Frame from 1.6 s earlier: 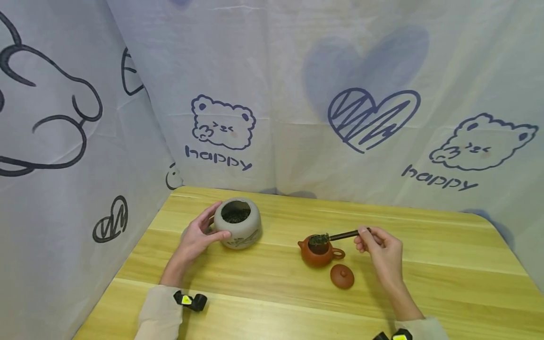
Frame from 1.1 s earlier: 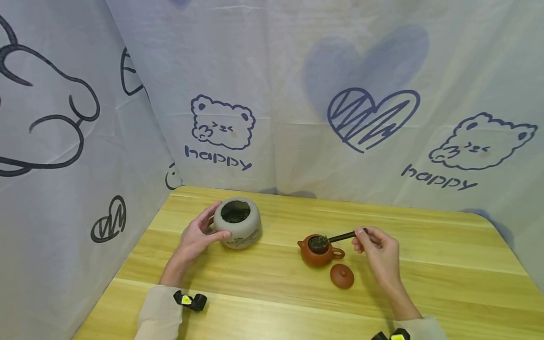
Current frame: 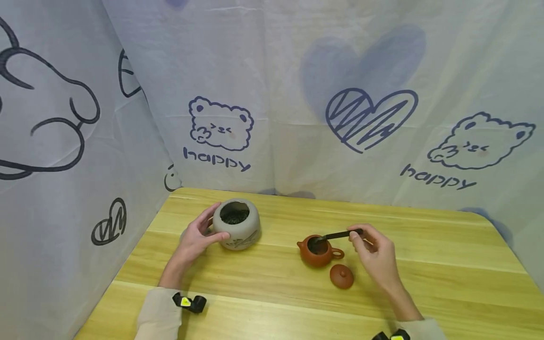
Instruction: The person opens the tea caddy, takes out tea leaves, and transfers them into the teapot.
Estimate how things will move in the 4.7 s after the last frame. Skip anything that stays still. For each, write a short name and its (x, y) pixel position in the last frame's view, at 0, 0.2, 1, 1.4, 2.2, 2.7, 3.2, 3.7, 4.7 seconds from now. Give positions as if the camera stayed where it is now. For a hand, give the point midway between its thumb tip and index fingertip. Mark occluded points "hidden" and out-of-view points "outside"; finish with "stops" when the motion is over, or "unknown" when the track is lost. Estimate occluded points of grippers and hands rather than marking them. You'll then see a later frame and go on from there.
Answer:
dark tea scoop: (337, 235) (338, 234) (309, 223) (283, 210) (252, 204) (249, 204) (250, 206) (251, 209) (255, 207)
right hand: (344, 228) (349, 225) (322, 211) (296, 200) (258, 196) (246, 204) (248, 208) (253, 205) (263, 199)

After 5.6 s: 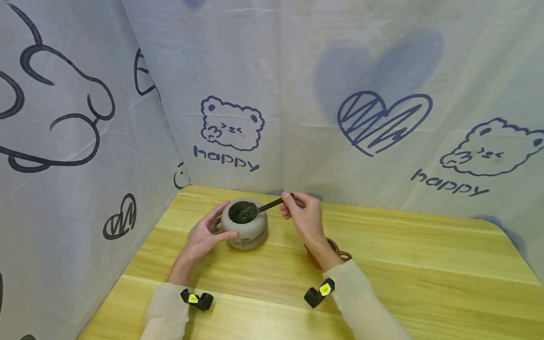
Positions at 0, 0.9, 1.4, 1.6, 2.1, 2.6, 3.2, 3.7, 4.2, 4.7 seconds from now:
dark tea scoop: (268, 206) (296, 211) (318, 216) (326, 218) (344, 229) (348, 236) (347, 240) (345, 240) (346, 240) (363, 241)
right hand: (280, 196) (309, 202) (332, 207) (339, 209) (356, 219) (359, 227) (356, 229) (353, 231) (356, 231) (376, 228)

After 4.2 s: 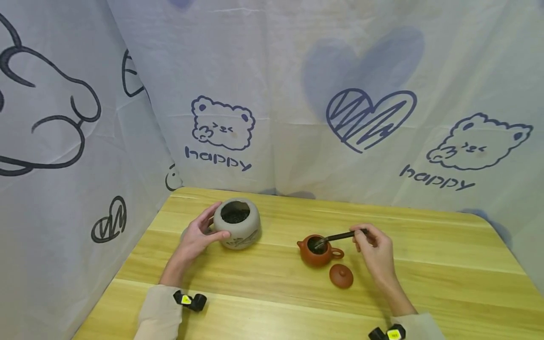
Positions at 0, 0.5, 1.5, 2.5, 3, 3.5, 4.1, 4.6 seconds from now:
dark tea scoop: (338, 236) (354, 235) (378, 249) (371, 248) (369, 251) (369, 251) (368, 244) (368, 244)
left hand: (226, 215) (225, 214) (226, 215) (226, 214) (226, 215) (224, 212) (237, 209) (262, 217)
right hand: (347, 226) (367, 223) (384, 252) (367, 259) (365, 259) (365, 252) (349, 247) (340, 257)

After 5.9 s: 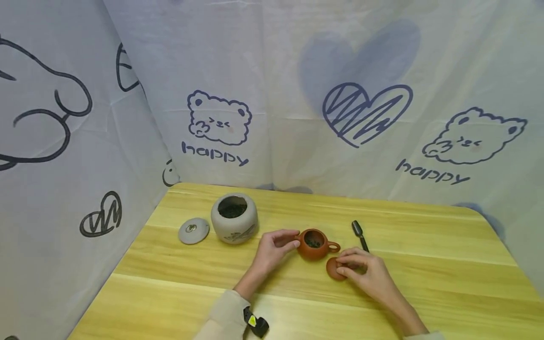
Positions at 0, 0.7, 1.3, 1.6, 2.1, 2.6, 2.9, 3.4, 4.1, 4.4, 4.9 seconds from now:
red clay teapot lid: (337, 268) (336, 269) (334, 261) (333, 256) (327, 249) (318, 242) (315, 241) stops
left hand: (296, 234) (297, 234) (297, 233) (297, 234) (297, 234) (297, 233) (297, 233) (297, 233) (297, 233) (294, 233) (285, 224)
right hand: (331, 261) (330, 262) (327, 253) (328, 248) (321, 243) (312, 236) (310, 231) (310, 230) (310, 232) (310, 231) (313, 220)

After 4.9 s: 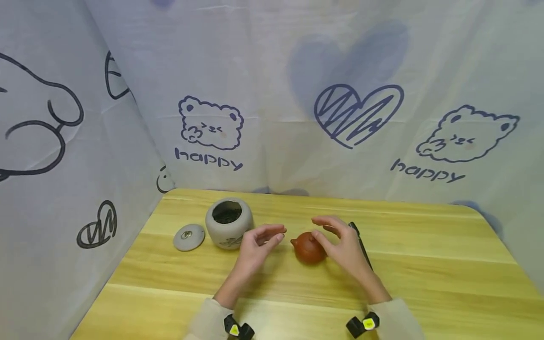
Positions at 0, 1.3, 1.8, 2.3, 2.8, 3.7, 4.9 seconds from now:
grey tea caddy lid: (189, 237) (189, 237) (189, 237) (189, 237) (190, 237) (189, 236) (187, 226)
left hand: (281, 228) (200, 205) (191, 218) (190, 228) (190, 230) (190, 228) (187, 216)
right hand: (308, 223) (264, 211) (253, 213) (244, 218) stops

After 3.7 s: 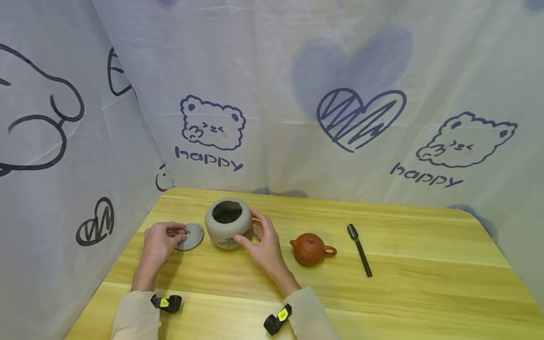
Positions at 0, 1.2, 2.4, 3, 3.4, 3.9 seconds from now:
grey tea caddy lid: (189, 236) (187, 226) (210, 218) (223, 211) (229, 213) (228, 214)
left hand: (189, 227) (187, 216) (209, 207) (222, 201) (226, 201) (224, 205)

